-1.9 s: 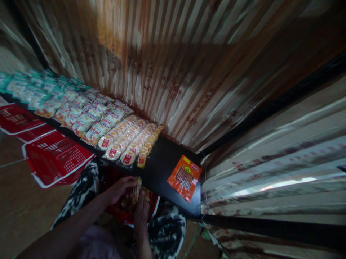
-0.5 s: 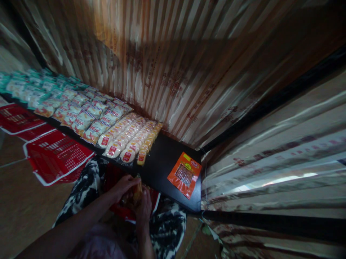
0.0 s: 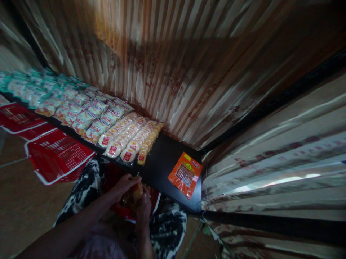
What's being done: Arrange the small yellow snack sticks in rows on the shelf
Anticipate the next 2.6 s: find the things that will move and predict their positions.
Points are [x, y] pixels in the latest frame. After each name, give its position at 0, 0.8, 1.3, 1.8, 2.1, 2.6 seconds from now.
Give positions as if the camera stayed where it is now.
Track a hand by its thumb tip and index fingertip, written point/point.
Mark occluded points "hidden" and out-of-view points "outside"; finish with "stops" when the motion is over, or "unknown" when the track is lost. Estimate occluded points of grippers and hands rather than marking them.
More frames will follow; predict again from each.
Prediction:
small yellow snack stick packet: [138, 190] [140, 187] [142, 184] [147, 179] [153, 173] [160, 162]
left hand: [142, 177]/[135, 183] [141, 181]/[135, 181] [141, 180]/[140, 180] [145, 175]/[145, 174] [149, 171]/[150, 169] [154, 165]/[156, 159]
right hand: [145, 193]/[141, 186] [140, 194]/[140, 186] [141, 192]/[142, 185] [148, 187]/[149, 181] [152, 181]/[154, 175] [161, 169]/[162, 165]

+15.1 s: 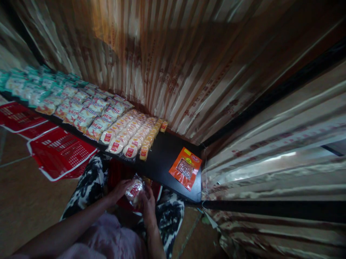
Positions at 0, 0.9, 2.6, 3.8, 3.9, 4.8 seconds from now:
round rice cracker pack with red label: [134, 190] [137, 185] [128, 178] [128, 165] [128, 163] [129, 157]
left hand: [135, 181]/[136, 183] [135, 175]/[137, 180] [136, 185]/[135, 182] [123, 162]/[123, 159] [123, 160]/[122, 158] [124, 156]/[124, 152]
right hand: [142, 191]/[144, 185] [142, 187]/[140, 183] [131, 188]/[130, 181] [132, 171]/[132, 168] [133, 168]/[133, 165] [134, 162]/[133, 159]

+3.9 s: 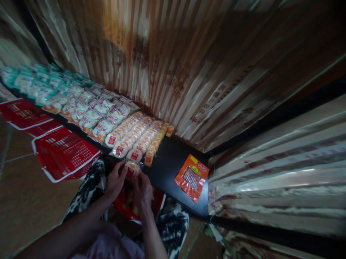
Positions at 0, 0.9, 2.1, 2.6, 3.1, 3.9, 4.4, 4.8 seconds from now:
round rice cracker pack with red label: [132, 170] [134, 163] [137, 156] [137, 155] [137, 154] [137, 153] stops
left hand: [126, 166]/[126, 163] [128, 162]/[128, 157] [132, 161]/[129, 151] [132, 163]/[133, 154] [131, 160]/[132, 152] [127, 158]/[127, 149] stops
right hand: [137, 176]/[136, 172] [138, 169]/[137, 165] [137, 167]/[146, 158] [137, 169]/[144, 158] [137, 171]/[141, 158] [133, 163]/[136, 152] stops

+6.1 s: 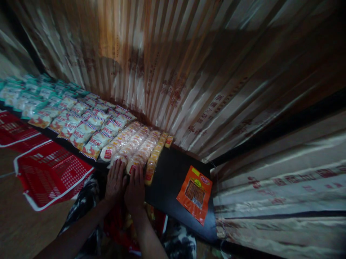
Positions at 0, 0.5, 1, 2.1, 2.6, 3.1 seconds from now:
left hand: [126, 176]/[124, 164] [126, 179]/[125, 166] [136, 172]/[137, 162] stops
right hand: [129, 180]/[133, 168] [133, 188]/[132, 175] [158, 171]/[163, 163] [154, 163]/[158, 156] [157, 160]/[159, 153] [162, 177]/[162, 169]

